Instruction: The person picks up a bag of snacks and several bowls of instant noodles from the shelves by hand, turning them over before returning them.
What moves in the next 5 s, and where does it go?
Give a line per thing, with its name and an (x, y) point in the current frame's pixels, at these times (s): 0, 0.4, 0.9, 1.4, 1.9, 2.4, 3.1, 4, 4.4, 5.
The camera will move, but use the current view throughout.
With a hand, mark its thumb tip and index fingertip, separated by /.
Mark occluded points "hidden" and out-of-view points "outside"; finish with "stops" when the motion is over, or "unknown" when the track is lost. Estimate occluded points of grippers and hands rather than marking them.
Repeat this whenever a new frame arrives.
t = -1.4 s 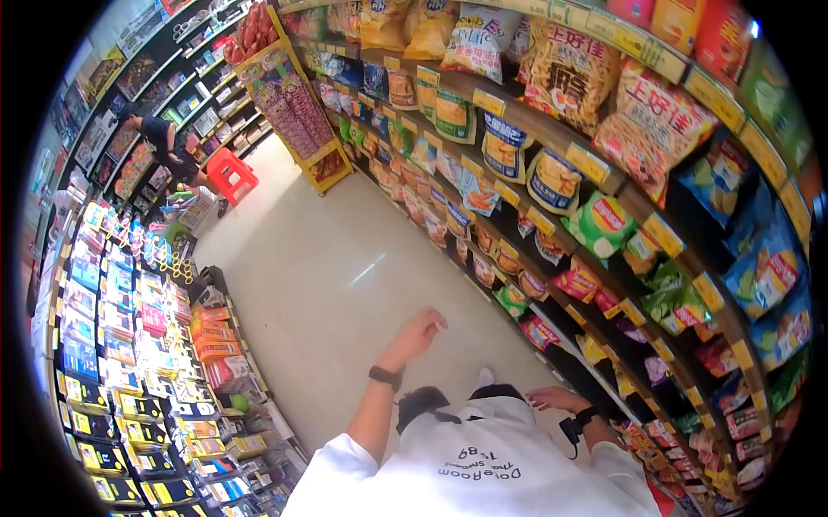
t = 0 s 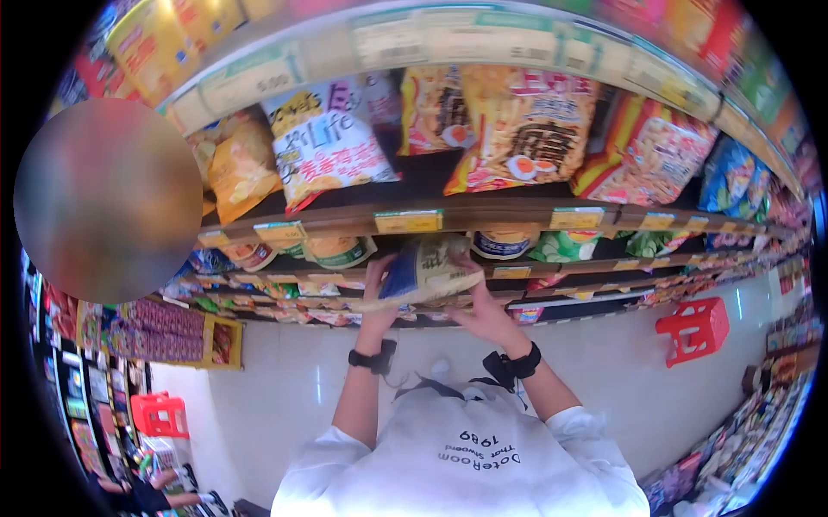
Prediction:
beige and blue snack bag: (422, 273) (510, 303) (706, 354) (735, 402) (748, 363) (750, 351) (758, 338) (755, 316) (756, 318) (751, 363)
left hand: (405, 282)/(394, 257) (445, 303)/(431, 275) (660, 334)/(667, 317) (718, 390)/(722, 384) (732, 351)/(733, 347) (742, 342)/(740, 339) (757, 327)/(756, 330) (746, 314)/(747, 313) (745, 318)/(743, 315) (738, 368)/(734, 369)
right hand: (448, 310)/(466, 255) (535, 350)/(563, 298) (687, 393)/(710, 372) (714, 420)/(722, 425) (737, 375)/(741, 383) (737, 369)/(738, 366) (747, 356)/(744, 353) (753, 330)/(748, 329) (757, 328)/(752, 325) (753, 356)/(749, 356)

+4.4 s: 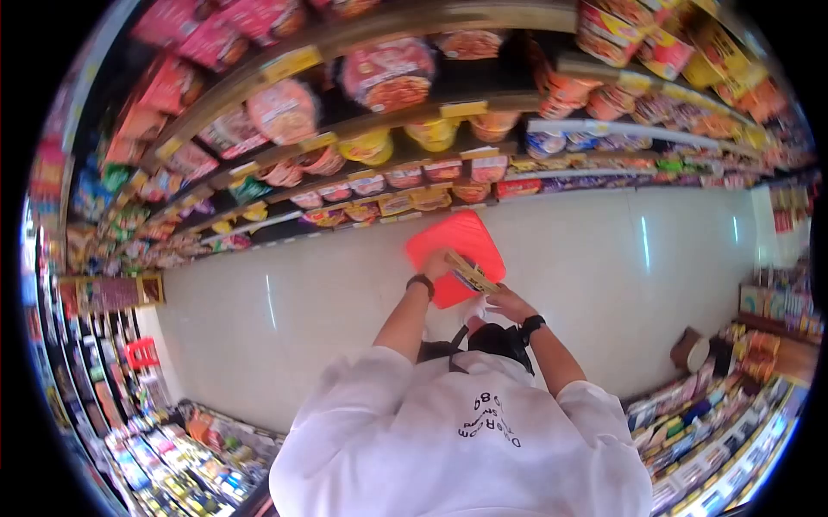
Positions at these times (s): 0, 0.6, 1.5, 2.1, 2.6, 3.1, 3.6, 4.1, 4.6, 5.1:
beige and blue snack bag: (470, 274) (366, 355) (241, 400) (164, 357) (141, 315) (110, 275) (104, 251) stops
left hand: (455, 264)/(456, 258) (355, 358)/(351, 356) (240, 423)/(243, 419) (162, 377)/(161, 375) (138, 324)/(137, 323) (105, 281)/(105, 279) (105, 262)/(101, 257) (108, 249)/(103, 245) (118, 260)/(114, 255) (136, 271)/(136, 269)
right hand: (490, 299)/(488, 285) (386, 358)/(379, 352) (239, 395)/(237, 379) (161, 342)/(168, 340) (138, 304)/(142, 302) (110, 270)/(113, 268) (102, 246)/(104, 243) (108, 248)/(109, 242) (120, 269)/(120, 263) (132, 300)/(132, 294)

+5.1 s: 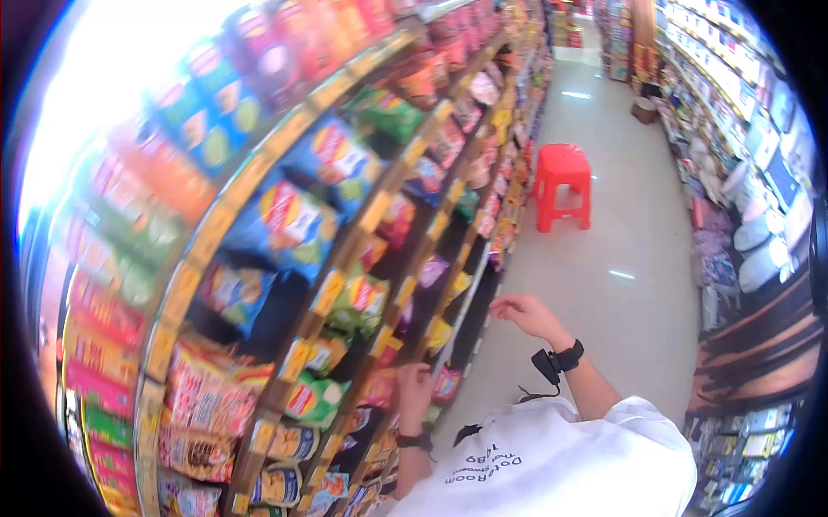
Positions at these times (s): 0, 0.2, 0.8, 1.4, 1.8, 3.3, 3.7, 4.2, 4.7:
left hand: (426, 376)/(424, 369) (482, 322)/(483, 313) (562, 202)/(566, 197) (609, 151)/(612, 149) (628, 109)/(629, 109) (634, 64)/(632, 66) (624, 55)/(623, 57) (612, 52)/(611, 54) (603, 33)/(602, 35)
right hand: (506, 310)/(494, 307) (575, 277)/(568, 273) (634, 212)/(632, 212) (668, 153)/(667, 155) (680, 124)/(679, 125) (668, 51)/(666, 51) (657, 41)/(656, 42) (643, 33)/(641, 33) (622, 23)/(621, 24)

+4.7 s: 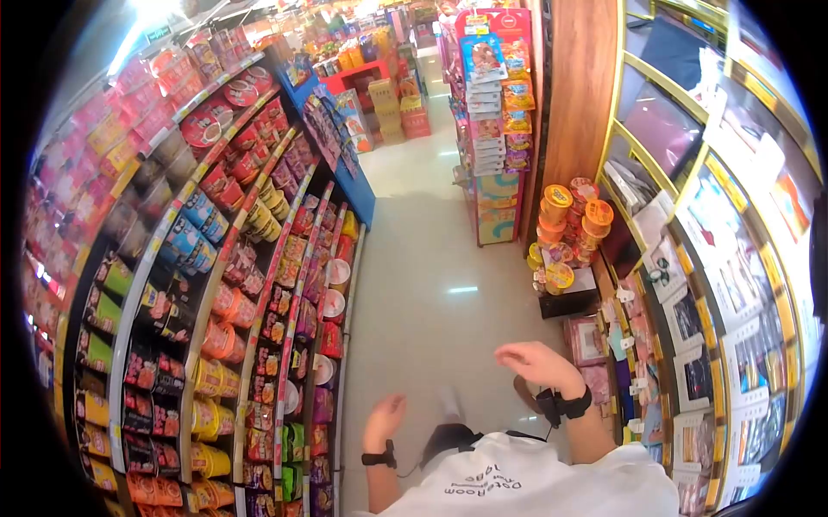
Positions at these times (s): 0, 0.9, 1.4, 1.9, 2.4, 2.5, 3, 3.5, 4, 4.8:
red instant noodle bowl: hidden (273, 109) (273, 109) (273, 109) (274, 108) (275, 107) (293, 93) (355, 64) (389, 53) (378, 49)
left hand: (404, 401)/(403, 396) (354, 212)/(355, 213) (320, 162)/(318, 160) (293, 113)/(282, 108) (279, 106)/(264, 103) (280, 106)/(265, 103) (301, 98)/(288, 95) (353, 72)/(345, 67) (379, 61)/(379, 56) (369, 56)/(370, 53)
right hand: (507, 361)/(501, 357) (408, 185)/(407, 186) (372, 128)/(370, 130) (324, 103)/(320, 104) (280, 94)/(281, 97) (279, 92)/(280, 96) (309, 75)/(304, 81) (361, 57)/(364, 53) (390, 50)/(397, 45) (376, 45)/(383, 43)

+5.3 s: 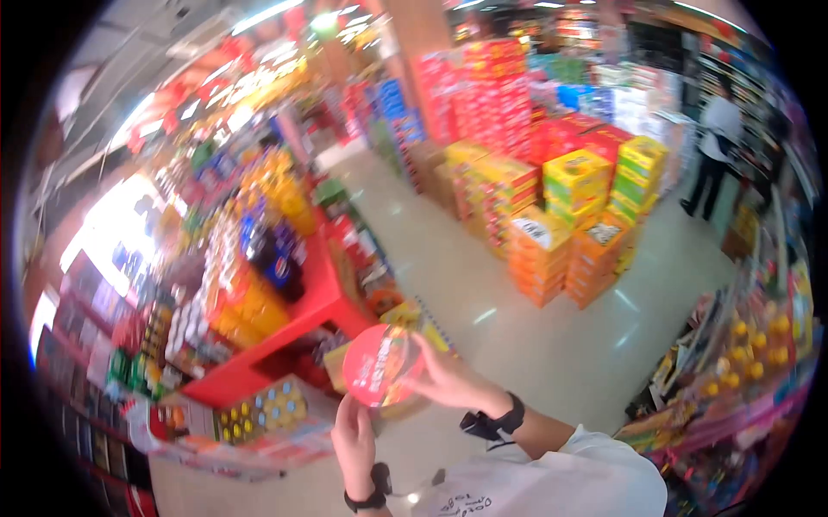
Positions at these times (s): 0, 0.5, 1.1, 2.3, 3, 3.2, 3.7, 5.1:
red instant noodle bowl: (383, 366) (333, 305) (298, 282) (301, 285) stops
left hand: (361, 407)/(355, 393) (314, 320)/(312, 320) (290, 284)/(281, 279) (286, 283)/(283, 279) (291, 289)/(287, 285) stops
right hand: (405, 380)/(415, 334) (341, 309)/(352, 284) (299, 277)/(306, 269) (303, 275)/(311, 274) stops

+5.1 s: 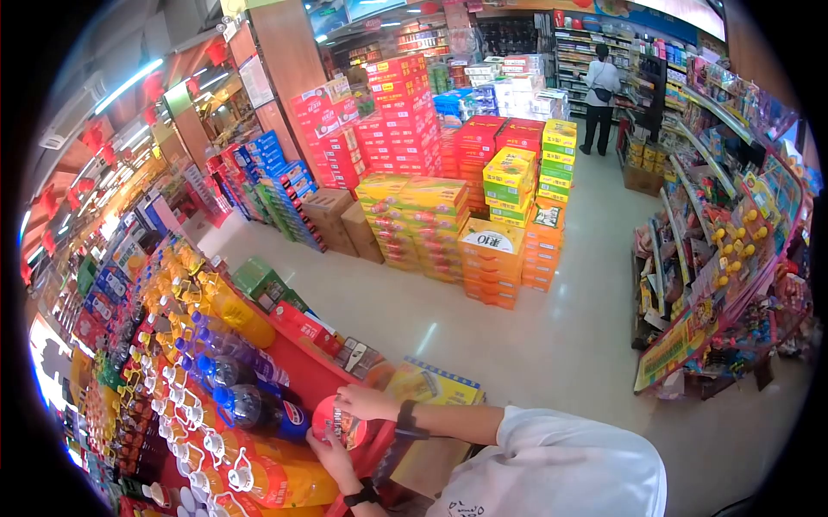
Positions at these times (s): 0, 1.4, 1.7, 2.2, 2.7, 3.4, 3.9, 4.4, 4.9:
red instant noodle bowl: (342, 421) (375, 419) (445, 391) (635, 319) (743, 319) (756, 300) (774, 323) (800, 363) hidden
left hand: (326, 431)/(313, 427) (354, 426)/(338, 423) (421, 398)/(396, 395) (620, 320)/(608, 314) (731, 335)/(732, 303) (744, 306)/(749, 289) (764, 327)/(772, 309) (786, 365)/(794, 352) unknown
right hand: (335, 402)/(344, 399) (396, 417)/(379, 388) (481, 403)/(462, 354) (649, 342)/(652, 299) (745, 340)/(753, 328) (756, 316)/(767, 317) (769, 340)/(782, 342) unknown

